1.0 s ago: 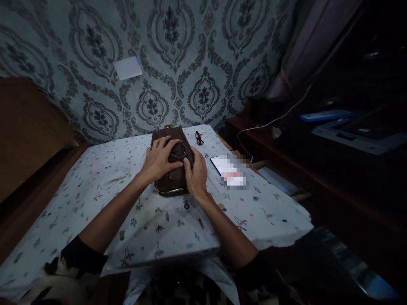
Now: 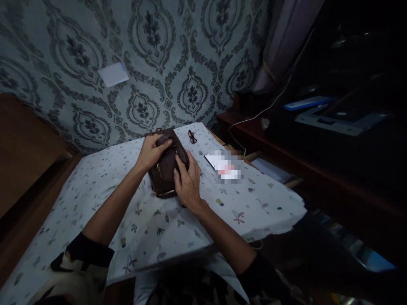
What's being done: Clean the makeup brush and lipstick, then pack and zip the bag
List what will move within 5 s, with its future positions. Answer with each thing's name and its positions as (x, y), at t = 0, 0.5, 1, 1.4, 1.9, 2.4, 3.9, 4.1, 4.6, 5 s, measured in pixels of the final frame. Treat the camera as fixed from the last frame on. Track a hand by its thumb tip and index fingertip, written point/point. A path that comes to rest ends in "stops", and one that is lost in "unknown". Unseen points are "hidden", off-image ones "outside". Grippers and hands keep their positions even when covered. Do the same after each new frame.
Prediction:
left hand: (173, 141)/(168, 147) (153, 145)/(150, 150) (153, 152)/(151, 156) (154, 157)/(153, 160) (173, 155)/(176, 144) (175, 150)/(174, 147) (156, 162)/(149, 169) (158, 165)/(154, 169) (176, 152)/(173, 156) (179, 161)/(176, 164)
right hand: (177, 170)/(175, 155) (165, 179)/(161, 166) (165, 179)/(159, 170) (166, 178)/(162, 169) (180, 167)/(186, 156) (172, 170)/(187, 154) (165, 175)/(187, 153) (166, 175)/(187, 153) (181, 166)/(186, 153) (182, 166)/(186, 152)

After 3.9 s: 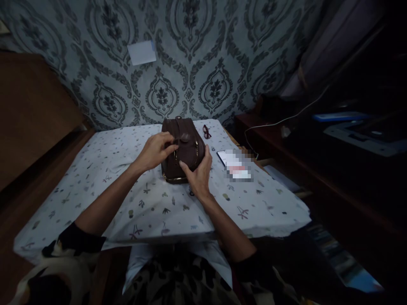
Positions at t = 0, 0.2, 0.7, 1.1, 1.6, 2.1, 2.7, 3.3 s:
left hand: (177, 146)/(169, 151) (178, 149)/(174, 152) (196, 141)/(193, 144) (198, 150)/(195, 152) (194, 146)/(192, 150) (198, 150)/(195, 154) (198, 149)/(195, 155) (176, 148)/(173, 151)
right hand: (181, 161)/(206, 144) (182, 161)/(205, 144) (198, 155)/(204, 144) (198, 155)/(204, 143) (196, 165)/(203, 155) (194, 165)/(202, 155) (195, 164)/(203, 153) (183, 162)/(207, 147)

